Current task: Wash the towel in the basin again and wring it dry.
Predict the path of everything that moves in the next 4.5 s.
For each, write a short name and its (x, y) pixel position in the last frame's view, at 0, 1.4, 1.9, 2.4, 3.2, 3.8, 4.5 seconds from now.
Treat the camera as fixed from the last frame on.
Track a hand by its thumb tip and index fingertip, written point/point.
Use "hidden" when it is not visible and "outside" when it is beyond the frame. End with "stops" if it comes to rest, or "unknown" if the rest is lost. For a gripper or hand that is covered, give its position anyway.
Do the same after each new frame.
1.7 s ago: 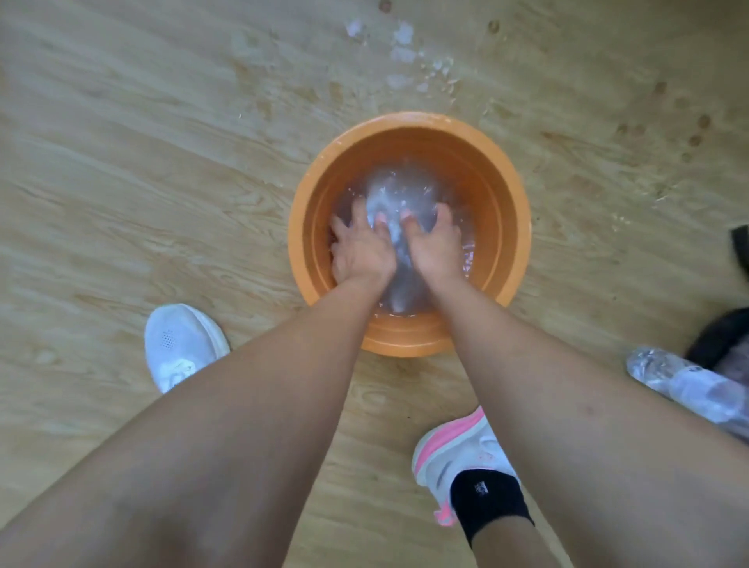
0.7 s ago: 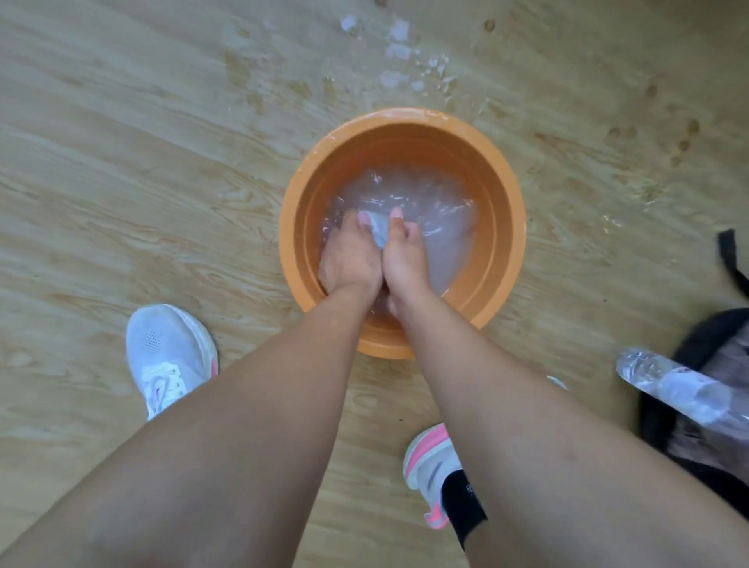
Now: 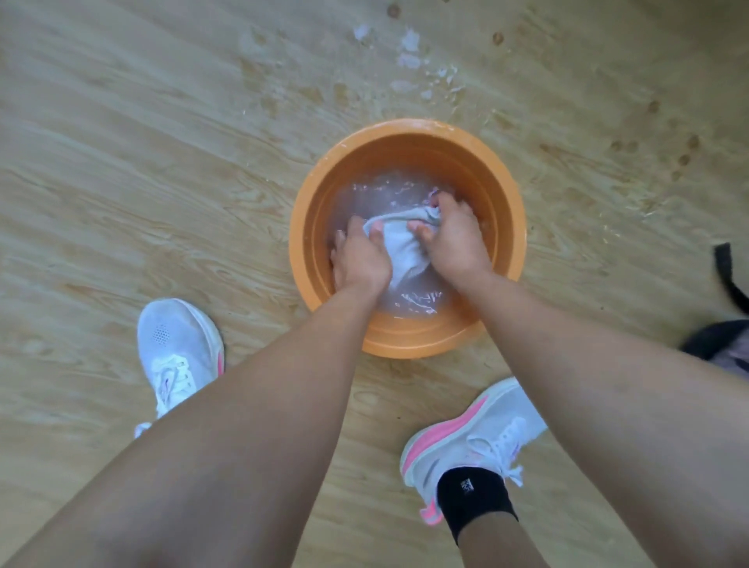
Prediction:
small white towel: (403, 242) (398, 247) (414, 255) (444, 293) (470, 289) (440, 251) (395, 236)
left hand: (373, 224)/(361, 226) (383, 216)/(397, 236) (367, 235)/(385, 264) (426, 220)/(441, 226) (429, 293)/(493, 295) (280, 307)/(351, 261) (428, 184)/(435, 182)
right hand: (411, 223)/(427, 209) (400, 207)/(396, 212) (471, 203)/(456, 231) (613, 257)/(609, 225) (457, 183)/(445, 228) (448, 200)/(451, 230) (554, 294)/(530, 283)

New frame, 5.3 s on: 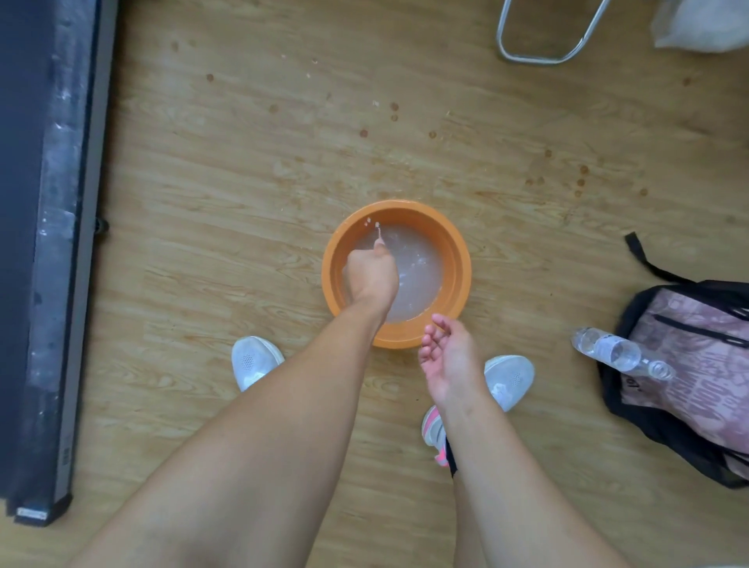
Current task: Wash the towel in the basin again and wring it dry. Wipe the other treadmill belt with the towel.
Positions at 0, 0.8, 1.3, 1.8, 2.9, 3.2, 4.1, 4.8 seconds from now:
left hand: (379, 238)/(390, 271) (251, 275)/(338, 264) unknown
right hand: (434, 325)/(430, 319) (375, 277)/(348, 307) unknown

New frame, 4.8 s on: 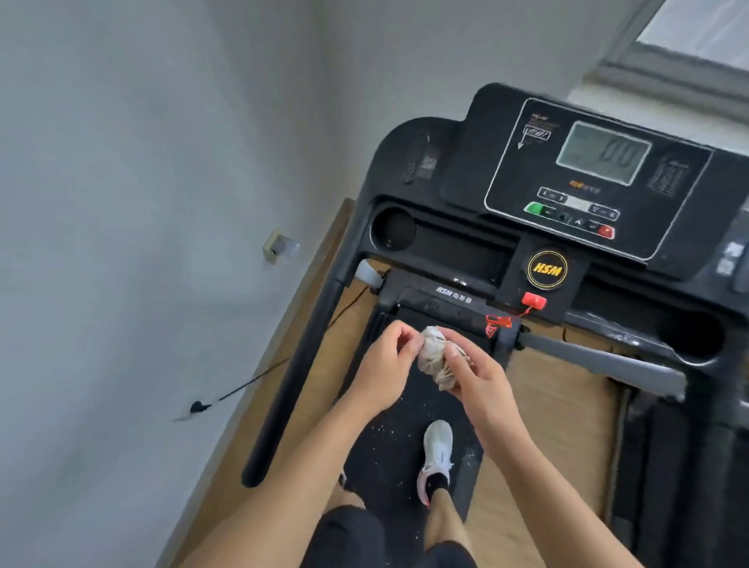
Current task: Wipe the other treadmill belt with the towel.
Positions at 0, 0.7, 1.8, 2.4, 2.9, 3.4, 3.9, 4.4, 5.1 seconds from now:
small white towel: (438, 357) (683, 565) outside outside hidden outside outside (711, 543) outside
left hand: (420, 336)/(421, 345) outside unknown
right hand: (447, 346)/(433, 327) outside outside outside unknown

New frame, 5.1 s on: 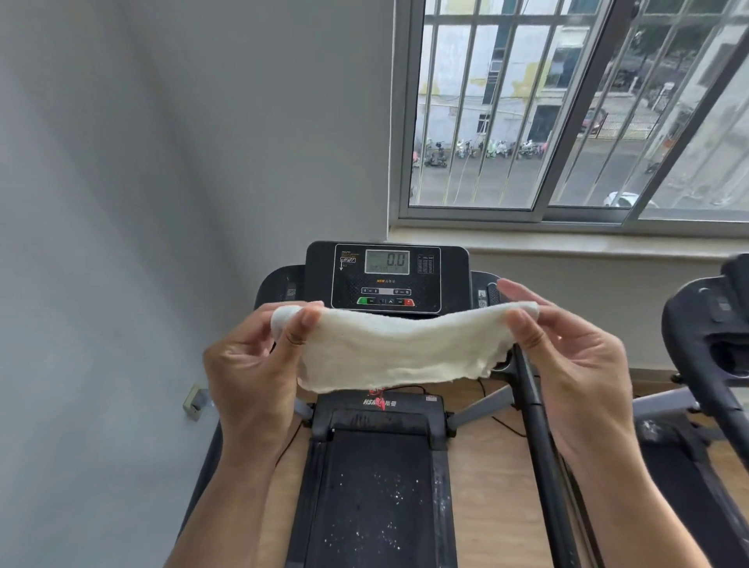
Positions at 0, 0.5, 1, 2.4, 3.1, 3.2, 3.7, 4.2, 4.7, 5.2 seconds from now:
small white towel: (398, 347) (397, 338) (394, 360) (384, 365) (401, 391) (398, 400) (368, 450) (326, 480) (342, 511) (343, 498)
left hand: (305, 305)/(314, 309) (298, 295)/(316, 307) (315, 309)/(327, 316) (372, 331)/(391, 335) (375, 390)/(369, 364) (372, 401)/(354, 380) (356, 426)/(368, 441) (319, 470)/(334, 475) (337, 487)/(335, 495) (335, 495)/(333, 499)
right hand: (519, 320)/(505, 314) (505, 313)/(487, 317) (505, 317)/(461, 327) (401, 363)/(381, 334) (425, 369)/(412, 366) (421, 371)/(407, 366) (367, 415)/(357, 432) (335, 458)/(336, 444) (354, 493)/(341, 507) (349, 487)/(350, 489)

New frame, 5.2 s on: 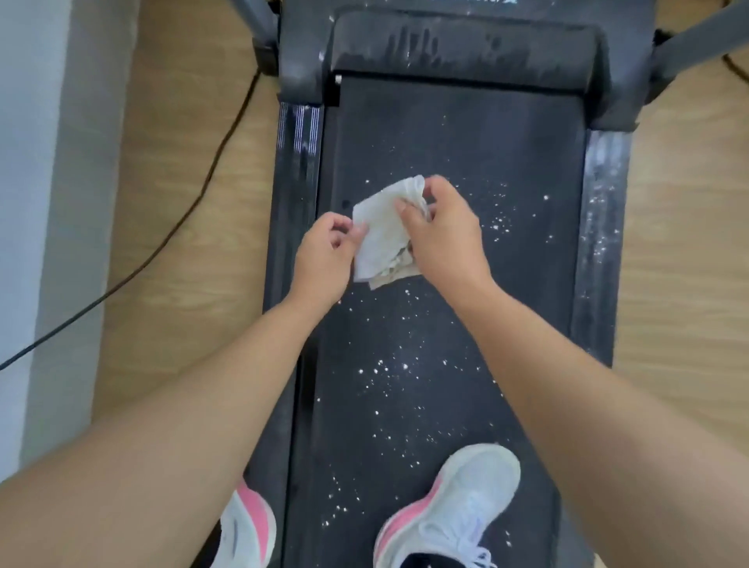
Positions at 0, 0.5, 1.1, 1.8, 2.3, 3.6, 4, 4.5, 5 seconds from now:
small white towel: (386, 232) (371, 196) (374, 101) (371, 121) (386, 273) (431, 271) (466, 152) (494, 221) (491, 240)
left hand: (360, 224)/(355, 234) (303, 238)/(283, 208) (304, 240)/(286, 208) (300, 241)/(285, 209) (302, 243)/(286, 211) (302, 243)/(287, 214) (303, 242)/(289, 213) stops
right hand: (407, 201)/(410, 209) (375, 234)/(365, 207) (324, 134)/(354, 83) (327, 160)/(351, 109) (354, 313)/(363, 263) (409, 319)/(409, 266) (421, 195)/(448, 139) (442, 230)/(479, 190) (432, 268)/(467, 219)

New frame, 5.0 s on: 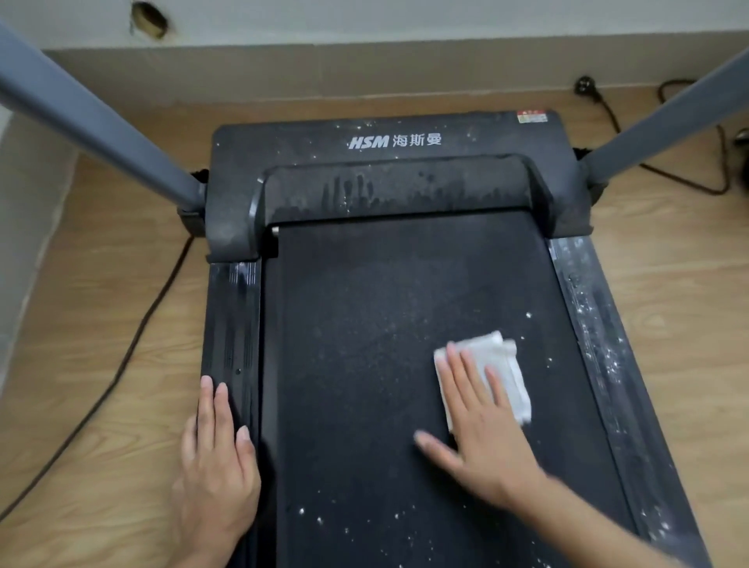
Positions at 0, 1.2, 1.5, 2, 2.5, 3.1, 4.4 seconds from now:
small white towel: (482, 381) (515, 244) (537, 398) (521, 251) (543, 340) (533, 438) (526, 241)
left hand: (241, 430)/(231, 389) (257, 425)/(220, 379) (256, 426)/(215, 378) (268, 402)/(235, 353) (272, 401)/(235, 353) (272, 399)/(236, 352) (279, 403)/(237, 352)
right hand: (418, 431)/(446, 358) (448, 258)/(489, 216) (467, 440)/(498, 368) (460, 260)/(496, 222) (484, 366)/(510, 311) (497, 459)/(506, 394) (465, 254)/(496, 215)

